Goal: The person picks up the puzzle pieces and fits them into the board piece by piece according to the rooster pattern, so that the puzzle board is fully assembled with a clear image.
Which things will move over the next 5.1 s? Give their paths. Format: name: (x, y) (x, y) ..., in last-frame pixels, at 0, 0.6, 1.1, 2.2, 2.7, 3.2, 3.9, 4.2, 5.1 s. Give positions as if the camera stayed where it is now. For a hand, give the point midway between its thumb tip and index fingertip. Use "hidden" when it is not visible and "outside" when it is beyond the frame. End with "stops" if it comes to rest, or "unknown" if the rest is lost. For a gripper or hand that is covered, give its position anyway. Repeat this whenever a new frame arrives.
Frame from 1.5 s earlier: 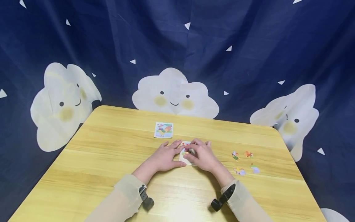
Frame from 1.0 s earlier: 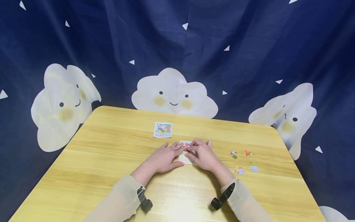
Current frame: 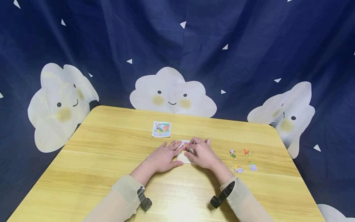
green and blue rooster-body puzzle piece: (233, 153) (233, 153) hidden (233, 152) (234, 152) (232, 151) (228, 152) (225, 152) (214, 151)
right hand: (183, 152) (193, 152) (208, 151) (231, 153) (232, 153) (232, 152) (228, 152) (225, 153) (215, 153)

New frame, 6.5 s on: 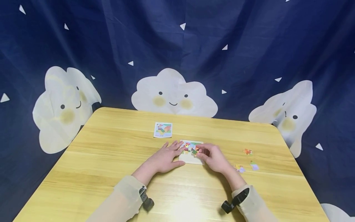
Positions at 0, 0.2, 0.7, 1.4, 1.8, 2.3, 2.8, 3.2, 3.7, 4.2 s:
right hand: (195, 152) (193, 152) (192, 152) (190, 152) (190, 152) (202, 150) (222, 148) (235, 149) (246, 152) (248, 152)

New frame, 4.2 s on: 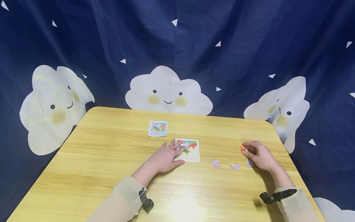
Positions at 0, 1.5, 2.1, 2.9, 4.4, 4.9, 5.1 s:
orange rooster-tail puzzle piece: (243, 149) (241, 150) (236, 148) (215, 148) (191, 149) stops
right hand: (242, 149) (240, 150) (235, 149) (213, 149) (191, 150) stops

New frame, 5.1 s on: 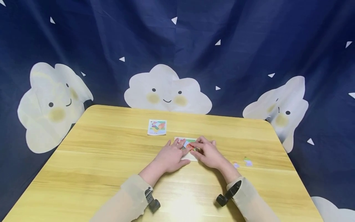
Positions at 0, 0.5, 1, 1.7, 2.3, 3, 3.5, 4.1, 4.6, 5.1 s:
left hand: (190, 154) (190, 154) (189, 154) (190, 154) (187, 154) (177, 155) stops
right hand: (189, 149) (191, 149) (191, 149) (192, 150) (192, 150) (192, 151) (194, 148) (210, 153) (213, 163) (212, 162)

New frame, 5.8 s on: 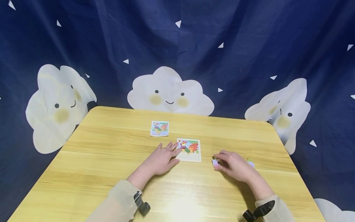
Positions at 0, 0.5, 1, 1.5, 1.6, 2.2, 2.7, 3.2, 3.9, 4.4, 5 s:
lilac corner puzzle piece: (215, 162) (213, 160) (202, 158) (193, 157) (190, 156) (182, 154) stops
right hand: (213, 164) (210, 161) (200, 159) (190, 157) (187, 157) (179, 155) stops

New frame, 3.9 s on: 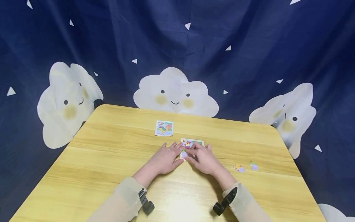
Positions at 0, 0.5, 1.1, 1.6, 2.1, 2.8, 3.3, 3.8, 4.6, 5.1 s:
yellow and lilac rooster-feet puzzle piece: (240, 168) (240, 168) (240, 168) (240, 168) hidden hidden (240, 167) (240, 168) (237, 166) (227, 162)
right hand: (184, 155) (184, 155) (185, 156) (188, 155) (207, 158) (230, 164) (237, 169) (237, 170) (234, 168) (224, 163)

